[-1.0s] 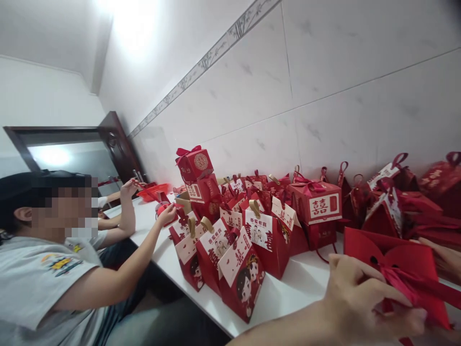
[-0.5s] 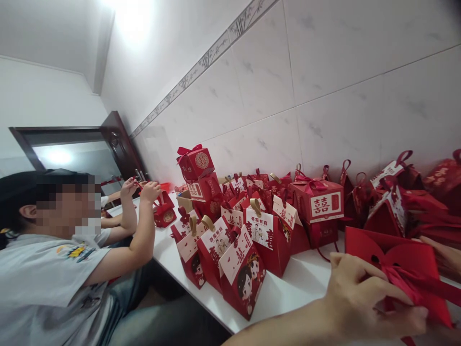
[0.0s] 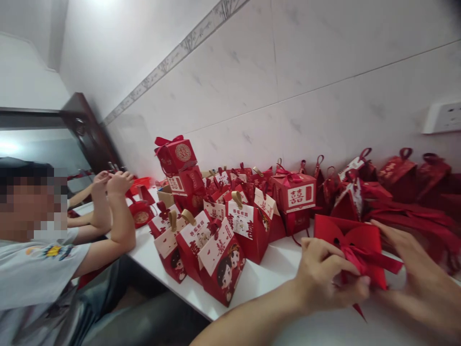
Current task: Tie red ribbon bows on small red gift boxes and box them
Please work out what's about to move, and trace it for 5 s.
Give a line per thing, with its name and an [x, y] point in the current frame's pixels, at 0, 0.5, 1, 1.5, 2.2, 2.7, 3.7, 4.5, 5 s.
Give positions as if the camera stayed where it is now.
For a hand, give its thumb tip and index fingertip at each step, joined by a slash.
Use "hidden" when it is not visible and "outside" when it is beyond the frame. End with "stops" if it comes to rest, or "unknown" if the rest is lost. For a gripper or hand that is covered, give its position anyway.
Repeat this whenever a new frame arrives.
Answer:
small red gift box with petal flaps and ribbon bow: [349, 252] [349, 241] [356, 240] [350, 242] [344, 236] [348, 235] [348, 240] [352, 241] [358, 236]
left hand: [372, 280]/[359, 273] [348, 260]/[347, 266] [355, 271]/[363, 277] [346, 268]/[353, 269] [340, 257]/[352, 263] [328, 240]/[319, 236] [343, 248]/[343, 251] [358, 262]/[368, 271] [358, 274]/[364, 263]
right hand: [363, 263]/[371, 222] [363, 268]/[374, 218] [363, 271]/[395, 218] [362, 264]/[377, 219] [356, 270]/[372, 215] [355, 265]/[382, 215] [355, 269]/[377, 216] [358, 268]/[391, 218] [359, 263]/[399, 214]

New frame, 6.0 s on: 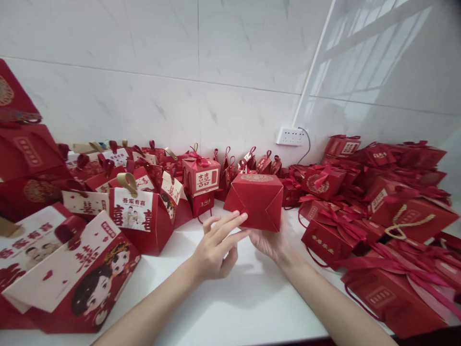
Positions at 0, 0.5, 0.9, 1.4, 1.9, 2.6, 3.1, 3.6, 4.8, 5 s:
small red gift box with petal flaps and ribbon bow: [255, 201] [242, 204] [231, 216] stops
left hand: [230, 242]/[249, 235] [213, 221]/[213, 212] [221, 223]/[216, 212] [234, 232]/[234, 232] stops
right hand: [272, 202]/[251, 202] [259, 213]/[252, 194] [232, 238]/[252, 198] stops

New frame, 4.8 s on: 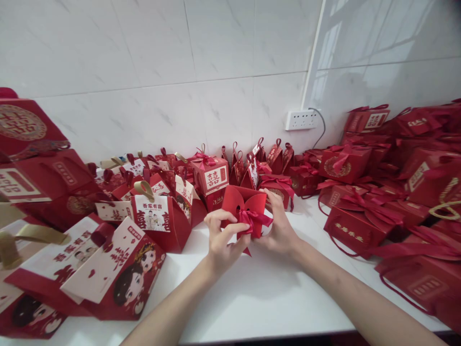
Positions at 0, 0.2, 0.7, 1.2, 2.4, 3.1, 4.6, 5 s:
left hand: [244, 225]/[247, 228] [245, 226]/[247, 228] [246, 225]/[248, 227] [245, 226]/[247, 228] [245, 224]/[246, 225] [244, 223]/[244, 225] [251, 241]/[251, 242] [255, 244]/[252, 246]
right hand: [248, 232]/[264, 191] [248, 230]/[265, 191] [249, 230]/[265, 191] [249, 230]/[265, 191] [248, 232]/[265, 190] [249, 230]/[266, 190] [248, 242]/[273, 194] [248, 243]/[276, 194]

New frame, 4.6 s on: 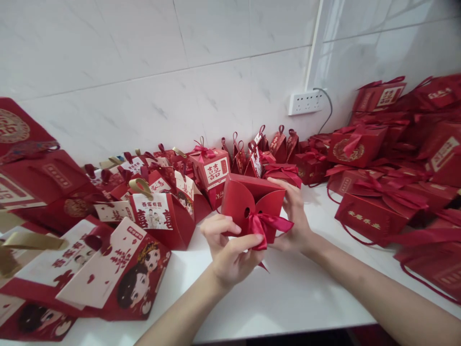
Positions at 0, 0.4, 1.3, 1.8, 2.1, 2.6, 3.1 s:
small red gift box with petal flaps and ribbon bow: [251, 209] [254, 208] [254, 208] [287, 170] [291, 212] hidden hidden
left hand: [258, 237]/[258, 239] [262, 242]/[260, 243] [257, 235]/[253, 242] [221, 199]/[218, 206] [224, 197]/[223, 205] [439, 301]/[418, 318] unknown
right hand: [255, 238]/[279, 185] [255, 238]/[283, 185] [258, 232]/[280, 182] [295, 167]/[270, 172] [340, 217]/[295, 193] unknown

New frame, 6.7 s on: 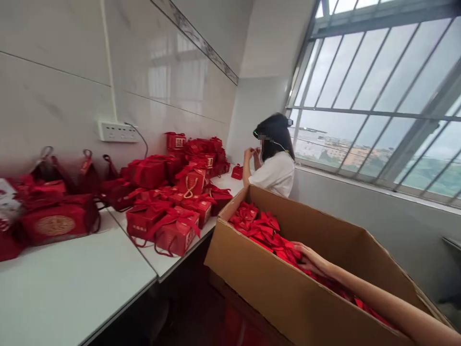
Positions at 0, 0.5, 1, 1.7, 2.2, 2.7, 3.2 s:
pale red gift box with long ribbon bow: [176, 232] [176, 232] [163, 247] outside outside outside outside
right hand: [292, 247]/[286, 244] [250, 209]/[251, 204] [160, 257]/[187, 216] outside/[22, 311] outside/[6, 343] outside/[15, 312] outside

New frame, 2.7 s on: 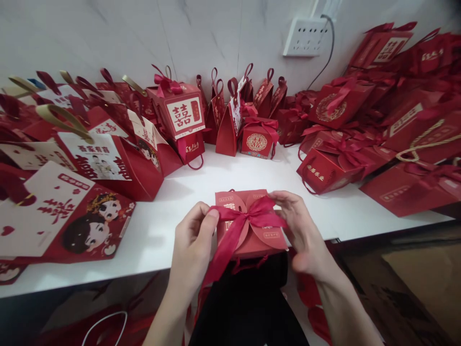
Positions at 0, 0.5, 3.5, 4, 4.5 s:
pale red gift box with long ribbon bow: [249, 224] [259, 244] hidden hidden hidden
small red gift box with gold lettering and ribbon bow: [326, 166] [326, 166] [326, 166] [326, 166] [316, 167]
left hand: [215, 208]/[211, 229] [274, 282]/[291, 286] unknown
right hand: [275, 249]/[272, 197] [260, 277]/[311, 209] unknown

